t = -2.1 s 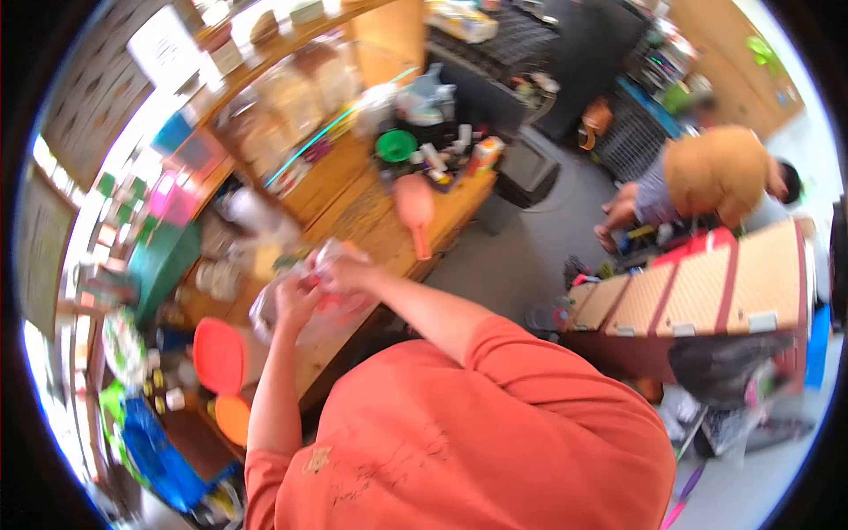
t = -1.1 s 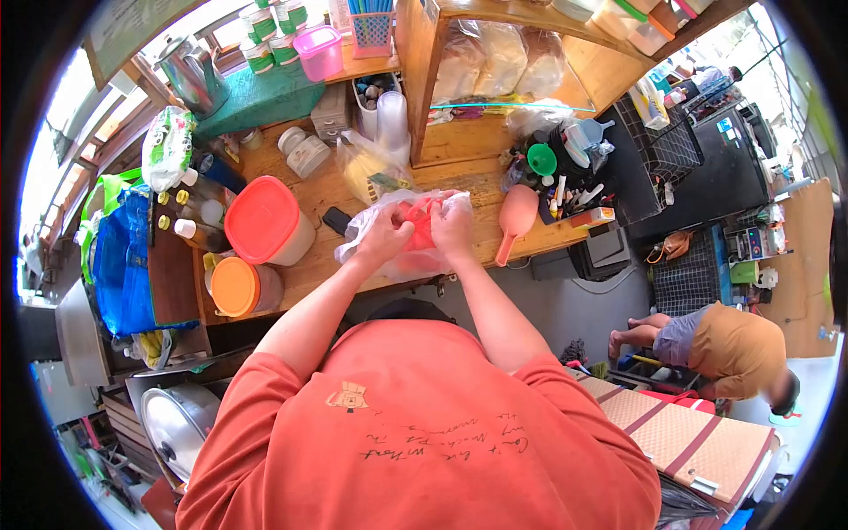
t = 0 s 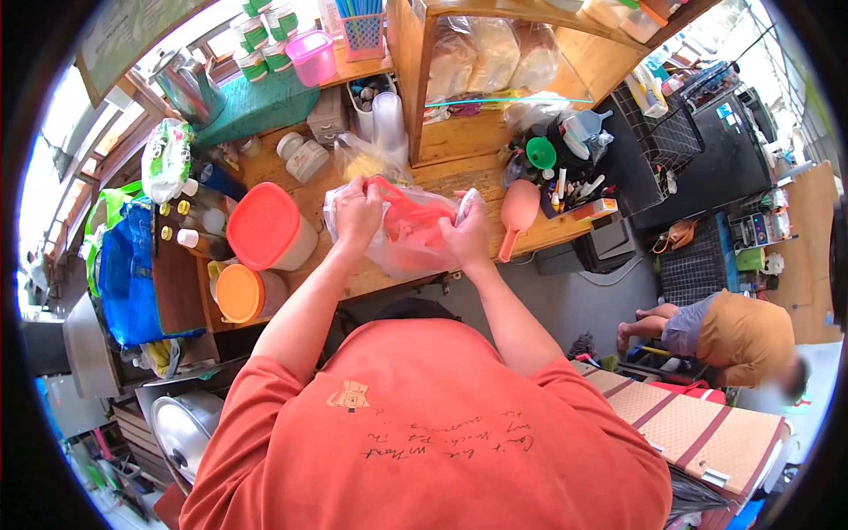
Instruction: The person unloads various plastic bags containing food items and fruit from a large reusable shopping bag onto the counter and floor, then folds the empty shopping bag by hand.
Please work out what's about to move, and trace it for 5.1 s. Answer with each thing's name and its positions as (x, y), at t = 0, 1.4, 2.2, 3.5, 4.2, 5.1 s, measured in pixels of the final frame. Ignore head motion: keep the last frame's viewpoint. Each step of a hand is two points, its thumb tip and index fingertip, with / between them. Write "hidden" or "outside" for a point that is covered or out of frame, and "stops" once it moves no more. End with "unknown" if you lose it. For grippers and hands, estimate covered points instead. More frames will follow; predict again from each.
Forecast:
translucent plastic bag with red inner bag: (408, 232) (413, 233) (416, 237) (413, 240) (422, 232) (426, 228)
small white food packet: hidden hidden (426, 228) (347, 201) stops
left hand: (378, 185)/(374, 186) (399, 244)/(389, 236) (403, 219)/(406, 219) (322, 171)/(318, 172) (423, 208)/(411, 180) (412, 210)/(406, 211)
right hand: (442, 216)/(457, 194) (448, 271)/(453, 265) (456, 265)/(456, 257) (469, 290)/(465, 249) (465, 254)/(462, 223) (459, 197)/(456, 176)

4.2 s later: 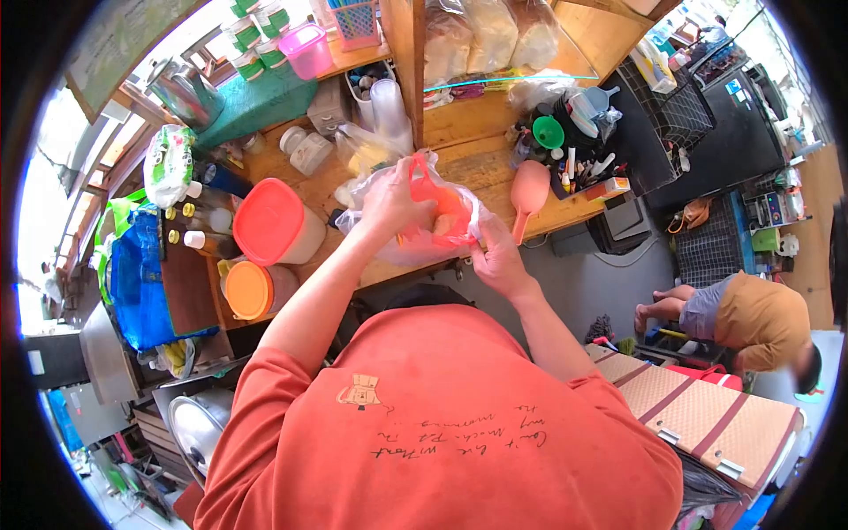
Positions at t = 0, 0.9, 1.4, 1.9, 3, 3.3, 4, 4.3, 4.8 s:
left hand: (427, 194)/(413, 166) (414, 197)/(408, 198) (431, 193)/(435, 182) (424, 197)/(430, 197) (433, 189)/(433, 200) (434, 184)/(439, 197) (430, 190)/(435, 199) (432, 187)/(439, 193) (425, 204)/(433, 201)
right hand: (472, 239)/(466, 208) (462, 181)/(458, 160) (451, 192)/(444, 154) (448, 182)/(456, 154) (439, 182)/(435, 174) (443, 189)/(443, 187) (441, 205)/(435, 199) (450, 190)/(436, 186) (447, 179)/(433, 181)

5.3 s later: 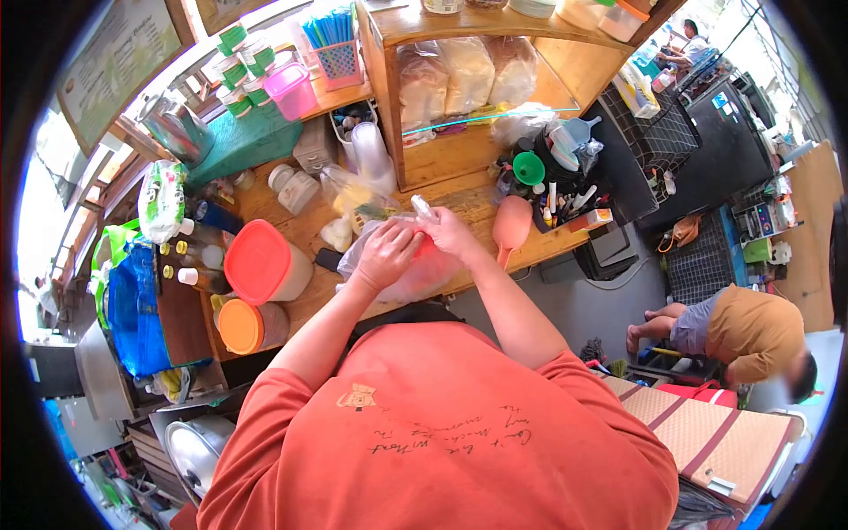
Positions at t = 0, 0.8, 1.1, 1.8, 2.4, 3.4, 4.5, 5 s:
translucent plastic bag with red inner bag: (411, 262) (416, 254) (413, 255) (406, 244) stops
clear plastic bag of green citrus fruit: hidden hidden hidden hidden hidden hidden (153, 315) (99, 312)
left hand: (412, 248)/(421, 236) (383, 281)/(385, 266) (352, 295)/(355, 287) (112, 300)/(113, 291) (168, 271)/(169, 269) (195, 328)/(198, 330) (146, 331)/(147, 333) (78, 314)/(76, 308)
right hand: (418, 219)/(422, 219) (451, 211)/(450, 212) (446, 216)/(444, 215) (275, 227)/(284, 193) (147, 307)/(140, 308) (156, 319)/(149, 318) (153, 321)/(151, 319) (156, 333)/(152, 324)

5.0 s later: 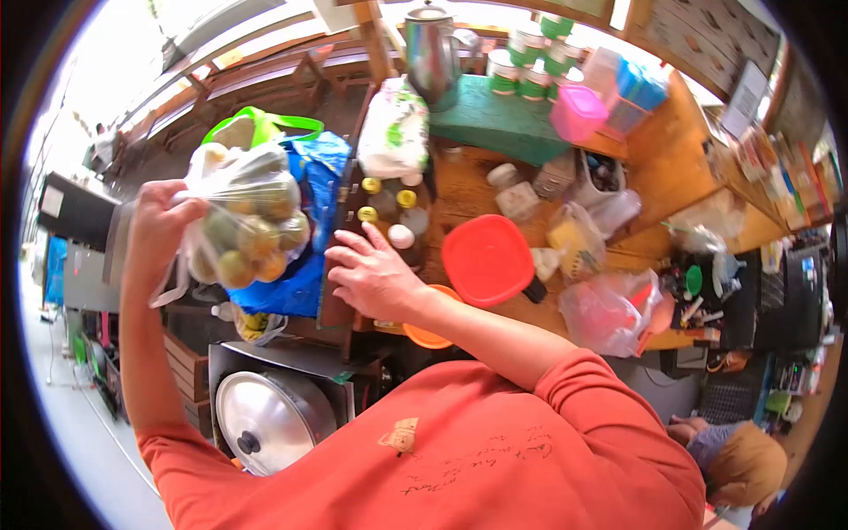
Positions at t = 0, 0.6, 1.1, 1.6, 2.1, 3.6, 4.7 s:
clear plastic bag of green citrus fruit: (245, 223) (533, 275) (527, 262) (511, 265) (504, 265) (501, 271) (501, 274)
left hand: (202, 208)/(195, 194) (496, 246)/(490, 252) (507, 246)/(495, 244) (484, 263)/(485, 237) (479, 247)/(474, 244) (474, 247)/(468, 244) (477, 252)/(466, 248)
right hand: (342, 292)/(340, 279) (588, 277)/(586, 274) (513, 267)/(519, 247) (513, 256)/(517, 243) (513, 246)/(521, 238) (508, 245)/(513, 234) (519, 243)/(522, 236)

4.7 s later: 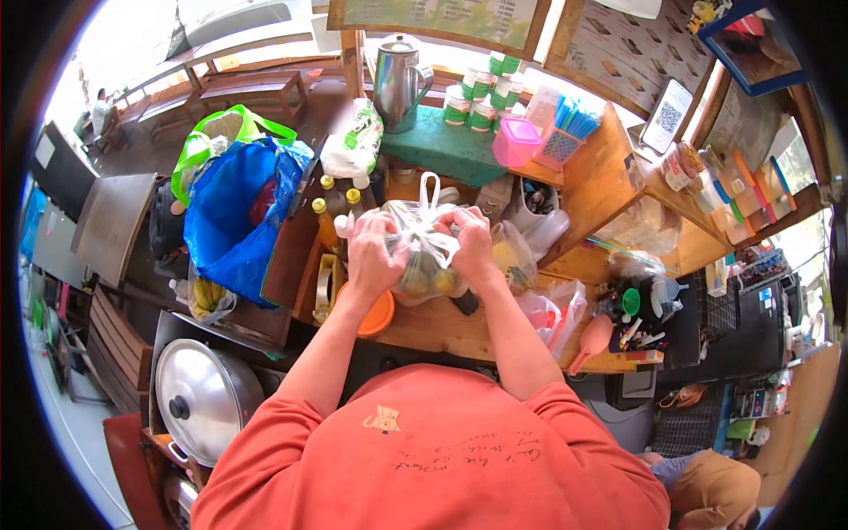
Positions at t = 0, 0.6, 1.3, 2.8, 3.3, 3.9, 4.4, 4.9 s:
clear plastic bag of green citrus fruit: (421, 257) (421, 257) (422, 255) (470, 268) (514, 401) (423, 524) (383, 504) (356, 508)
left hand: (401, 235)/(393, 231) (406, 233)/(405, 228) (390, 207)/(391, 200) (424, 137)/(420, 157) unknown
right hand: (438, 231)/(442, 226) (425, 233)/(430, 227) (419, 241)/(425, 231) (528, 198)/(524, 220) (666, 360)/(678, 320) (395, 483)/(405, 465) (380, 464)/(380, 464) (318, 463)/(326, 460)

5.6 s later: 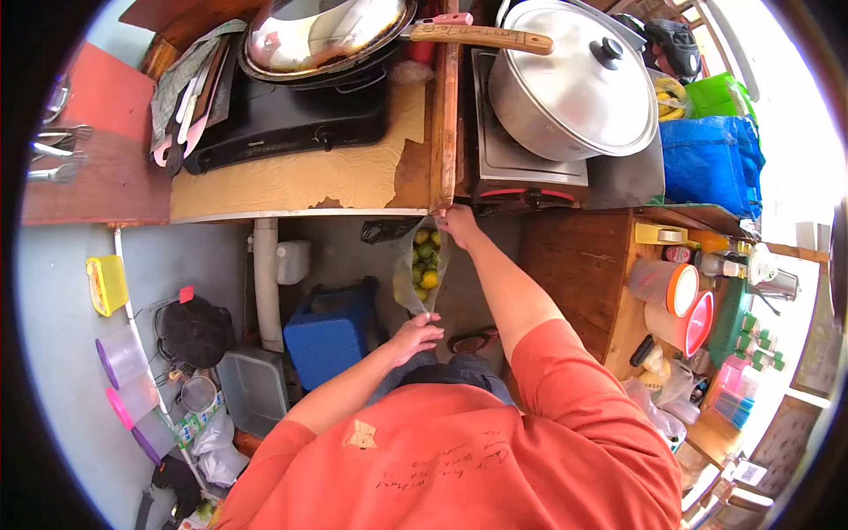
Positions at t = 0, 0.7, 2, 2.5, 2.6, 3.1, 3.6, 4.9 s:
clear plastic bag of green citrus fruit: (421, 265) (448, 263) (457, 262) (446, 256) (450, 254) (480, 261) (480, 261) hidden
black plastic bag: (384, 231) (384, 231) (372, 261) (383, 253) (376, 253) (419, 280) (470, 290) hidden
left hand: (439, 330)/(440, 319) (432, 321)/(441, 316) (308, 277)/(305, 264) (351, 301)/(342, 291) (359, 302)/(349, 296) (410, 333)/(388, 328) (472, 336)/(450, 334) (721, 179)/(721, 170)
right hand: (437, 208)/(434, 204) (452, 329)/(458, 328) (473, 330)/(477, 327) (440, 334)/(443, 315) (450, 338)/(453, 320) (562, 388)/(563, 367) (651, 417)/(656, 400) (749, 226)/(752, 216)

